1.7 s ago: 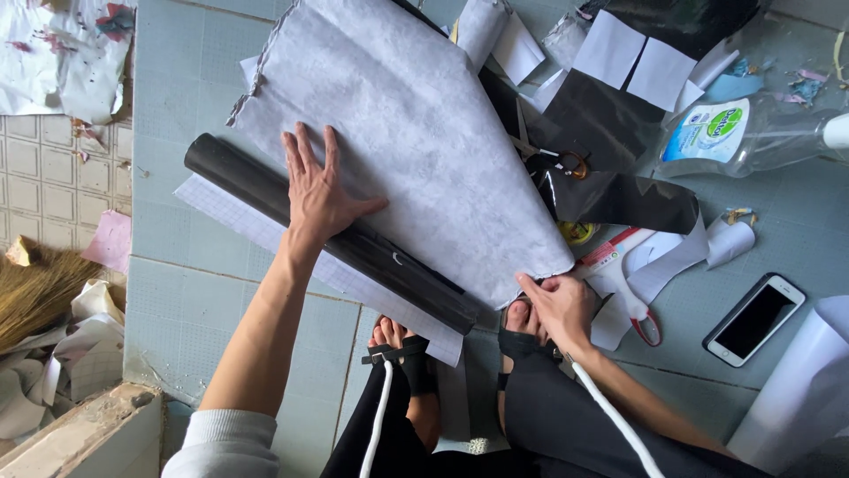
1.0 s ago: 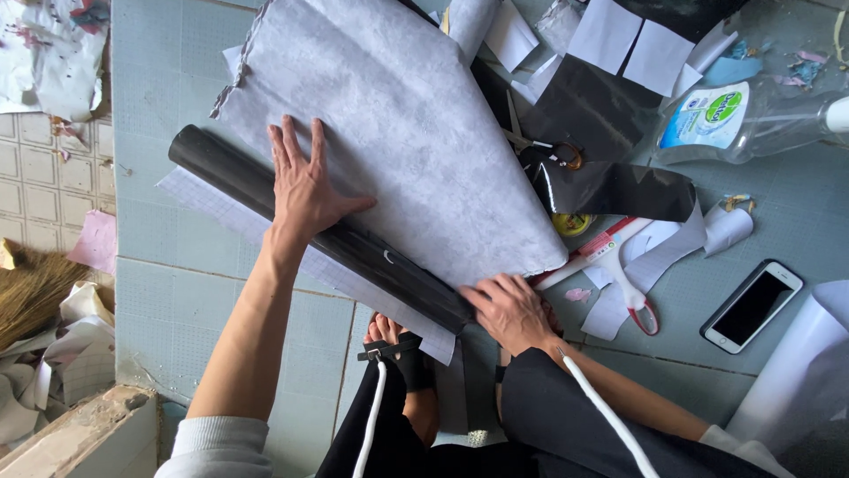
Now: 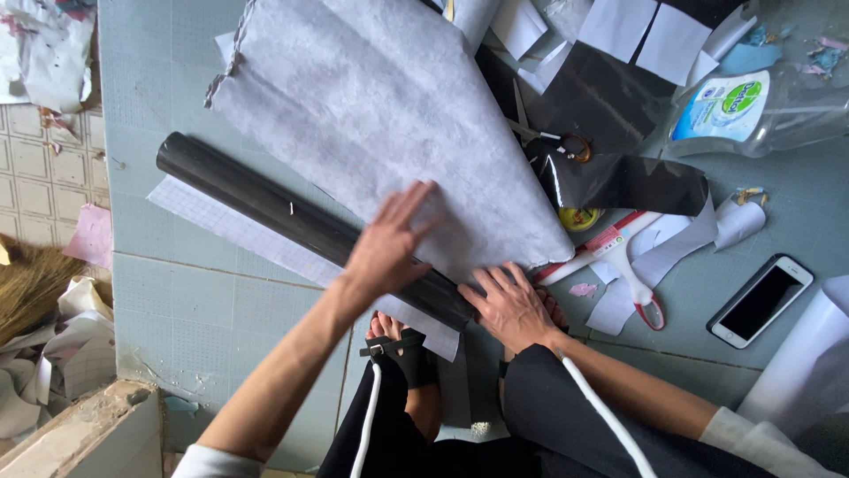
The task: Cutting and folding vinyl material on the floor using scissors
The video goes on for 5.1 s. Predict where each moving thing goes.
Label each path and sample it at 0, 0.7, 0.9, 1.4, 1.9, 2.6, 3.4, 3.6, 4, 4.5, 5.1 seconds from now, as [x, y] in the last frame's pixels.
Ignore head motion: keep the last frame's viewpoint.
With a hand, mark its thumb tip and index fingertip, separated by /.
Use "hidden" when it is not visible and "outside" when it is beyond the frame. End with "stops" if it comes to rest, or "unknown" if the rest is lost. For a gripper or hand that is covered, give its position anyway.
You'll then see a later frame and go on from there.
orange-handled scissors: [541, 134] [541, 134] [541, 134] [541, 134] [541, 134] [605, 145] [551, 212] [546, 215] [551, 219] [569, 227] [511, 304]
left hand: [425, 269]/[447, 216] [449, 286]/[469, 254] [452, 280]/[469, 254] [452, 275]/[469, 253] [451, 277]/[469, 256] [440, 274]/[466, 251] [440, 275]/[465, 253] [435, 280]/[464, 254] [432, 281]/[457, 259] [442, 278]/[457, 259] [442, 273]/[456, 259]
right hand: [482, 301]/[466, 286] [477, 292]/[476, 280] [520, 283]/[519, 277] [612, 284]/[626, 252] [587, 202]/[590, 188] [626, 139]/[633, 118] [545, 231]/[566, 235] [531, 239]/[563, 238] [529, 243]/[561, 245] [587, 225]/[592, 230] [506, 303]/[518, 286]

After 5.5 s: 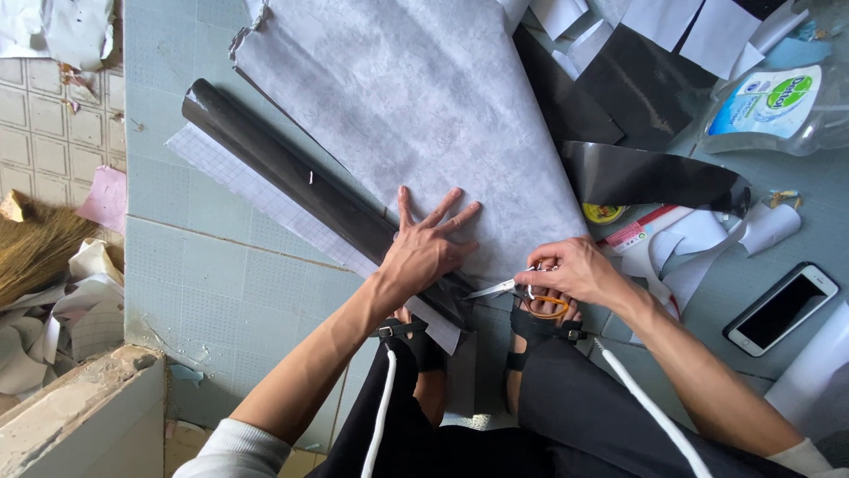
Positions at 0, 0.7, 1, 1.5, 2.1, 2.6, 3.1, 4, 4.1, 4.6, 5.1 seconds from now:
grey marbled vinyl sheet: [411, 117] [411, 119] [411, 117] [412, 117] [412, 118] [418, 118] [418, 118] [445, 129] [446, 128] [507, 144] [494, 152]
black vinyl roll: [328, 204] [328, 204] [328, 204] [328, 204] [328, 204] [331, 205] [326, 265] [304, 248] stops
orange-handled scissors: [525, 289] [526, 280] [526, 276] [524, 271] [543, 257] [551, 251] [633, 205] [588, 121] stops
left hand: [454, 261]/[472, 247] [455, 262]/[473, 247] [455, 262]/[472, 247] [457, 259]/[473, 247] [455, 260]/[474, 248] [441, 230]/[449, 198] [442, 256]/[422, 237] [447, 264]/[465, 232] [437, 270]/[448, 225] [438, 259]/[451, 266] [402, 295]/[408, 207]
right hand: [518, 287]/[528, 275] [520, 275]/[532, 269] [518, 274]/[532, 270] [517, 269]/[532, 263] [541, 254]/[550, 247] [545, 243]/[569, 239] [637, 173]/[623, 172] [552, 258]/[541, 232] [553, 270]/[535, 221] [633, 204]/[611, 152] [644, 192]/[668, 163]

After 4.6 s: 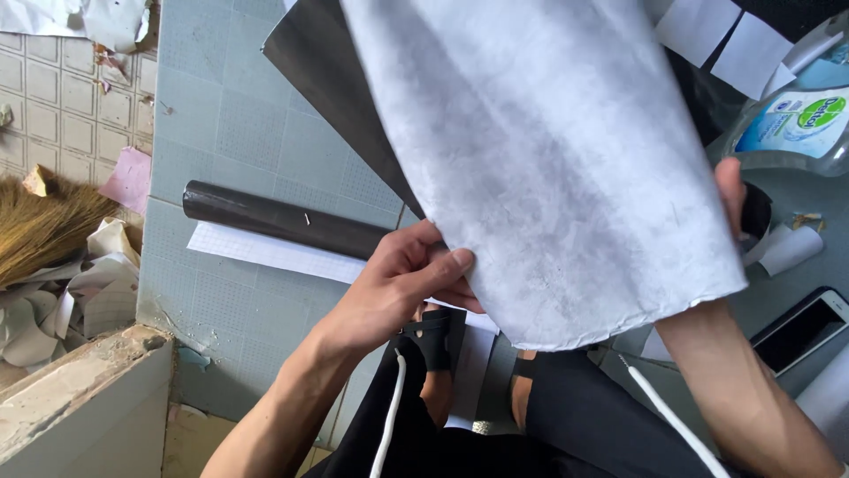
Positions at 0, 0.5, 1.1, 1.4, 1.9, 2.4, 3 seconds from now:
grey marbled vinyl sheet: [537, 146] [522, 154] [520, 148] [514, 151] [507, 155] [514, 187] [423, 186]
left hand: [461, 255]/[473, 264] [423, 288]/[434, 203] [429, 301]/[402, 218] [432, 305]/[407, 222] [420, 282]/[416, 247] [458, 346]/[447, 340] [416, 246]/[414, 220]
right hand: [662, 214]/[641, 162] [671, 204]/[699, 176] [657, 199]/[673, 174] [651, 206]/[660, 182] [643, 210]/[650, 187] [635, 192]/[619, 173] [513, 375]/[477, 368]

